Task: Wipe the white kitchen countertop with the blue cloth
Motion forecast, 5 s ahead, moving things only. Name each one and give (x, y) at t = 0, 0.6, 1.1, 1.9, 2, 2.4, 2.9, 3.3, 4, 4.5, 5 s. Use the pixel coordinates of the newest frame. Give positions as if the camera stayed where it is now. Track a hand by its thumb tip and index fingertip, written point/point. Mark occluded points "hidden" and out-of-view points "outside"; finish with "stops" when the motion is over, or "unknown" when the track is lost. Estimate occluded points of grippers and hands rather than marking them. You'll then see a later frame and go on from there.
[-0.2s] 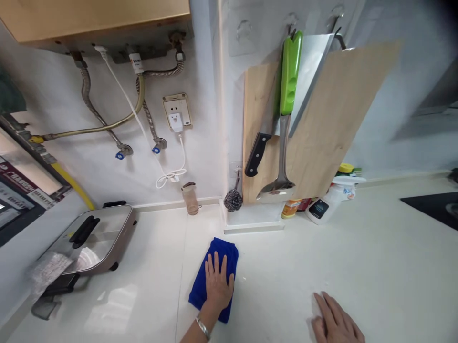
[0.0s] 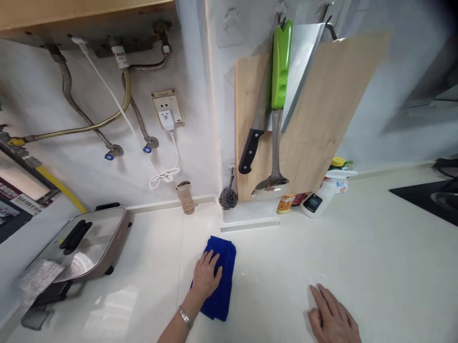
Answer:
blue cloth: (215, 278) (218, 284) (219, 308) (197, 331) (197, 330) (186, 294) (203, 261) (222, 269) (217, 311) outside (197, 332)
left hand: (218, 269)/(219, 255) (227, 281)/(225, 260) (227, 305)/(225, 280) (203, 326)/(203, 299) (202, 324)/(202, 296) (192, 288)/(190, 268) (208, 257)/(203, 242) (230, 267)/(225, 247) unknown

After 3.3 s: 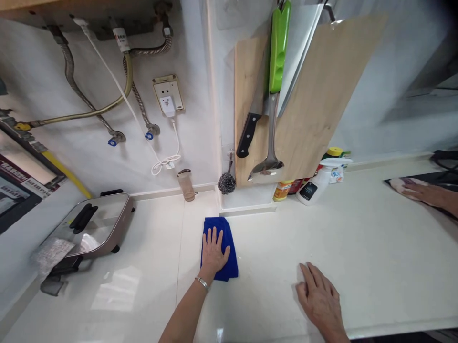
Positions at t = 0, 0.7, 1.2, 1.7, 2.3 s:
blue cloth: (219, 249) (213, 282) (207, 318) (195, 299) (241, 262)
right hand: (304, 285)/(302, 266) (305, 286)/(304, 268) (304, 289)/(303, 269) (305, 288)/(304, 267) (290, 282)/(285, 261)

